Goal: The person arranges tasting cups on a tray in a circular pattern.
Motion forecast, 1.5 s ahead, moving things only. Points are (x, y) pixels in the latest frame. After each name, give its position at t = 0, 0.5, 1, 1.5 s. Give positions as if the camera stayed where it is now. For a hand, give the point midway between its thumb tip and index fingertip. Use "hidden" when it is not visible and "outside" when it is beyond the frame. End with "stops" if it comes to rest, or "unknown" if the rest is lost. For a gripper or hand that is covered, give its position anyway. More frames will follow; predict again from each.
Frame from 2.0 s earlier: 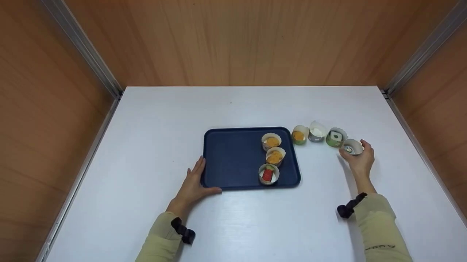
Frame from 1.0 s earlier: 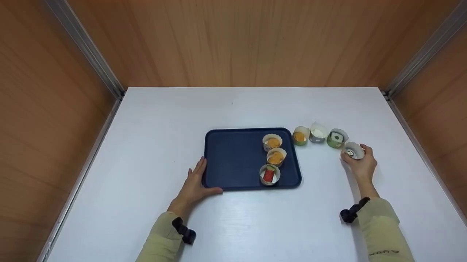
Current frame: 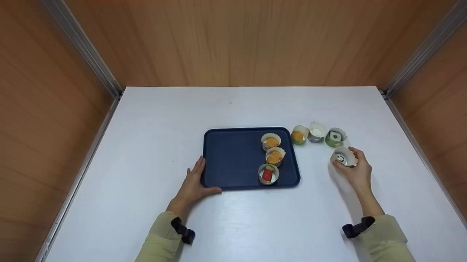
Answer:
grey cup with panda-face dessert: (343, 157) (330, 157) (312, 152) (295, 147)
right hand: (339, 155) (324, 155) (306, 151) (289, 146)

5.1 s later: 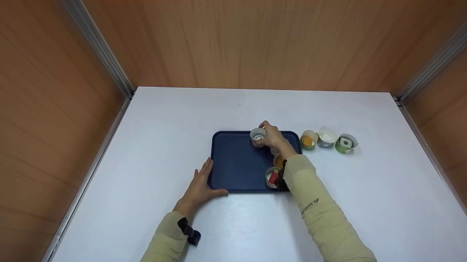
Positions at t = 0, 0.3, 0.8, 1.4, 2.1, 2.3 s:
right hand: (253, 136) (254, 136) (255, 134) (259, 132) (275, 132) (282, 133)

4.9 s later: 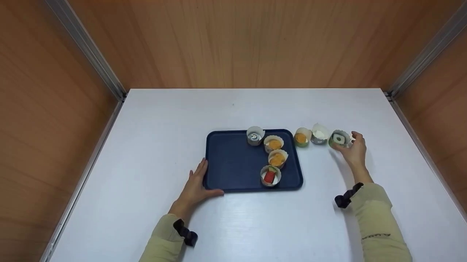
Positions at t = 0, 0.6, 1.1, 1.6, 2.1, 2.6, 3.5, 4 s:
green cup with sushi-like roll: (339, 139) (339, 139) (340, 139) (341, 140) (343, 143) (340, 147) (322, 155) (303, 155)
right hand: (340, 138) (338, 137) (337, 138) (337, 139) (339, 142) (337, 146) (317, 155) (298, 155)

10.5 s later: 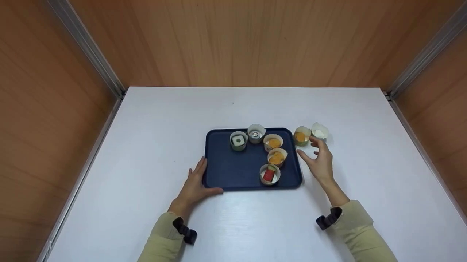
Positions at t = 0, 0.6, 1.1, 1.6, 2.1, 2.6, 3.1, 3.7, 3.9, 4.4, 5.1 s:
grey cup with white cream dessert: (320, 132) (320, 132) (320, 132) (320, 132) (320, 132) (320, 132) (321, 133) (326, 137) (327, 139) (323, 147) (306, 155)
right hand: (300, 144) (313, 140) (318, 135) (318, 133) (317, 132) (316, 133) (318, 133) (323, 137) (323, 139) (319, 146) (301, 155)

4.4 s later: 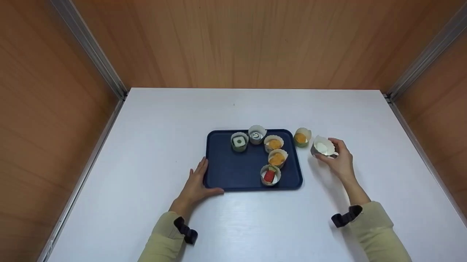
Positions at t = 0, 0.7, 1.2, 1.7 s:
grey cup with white cream dessert: (323, 148) (306, 156) (287, 158) (268, 159)
right hand: (320, 147) (302, 156) (282, 158) (263, 159)

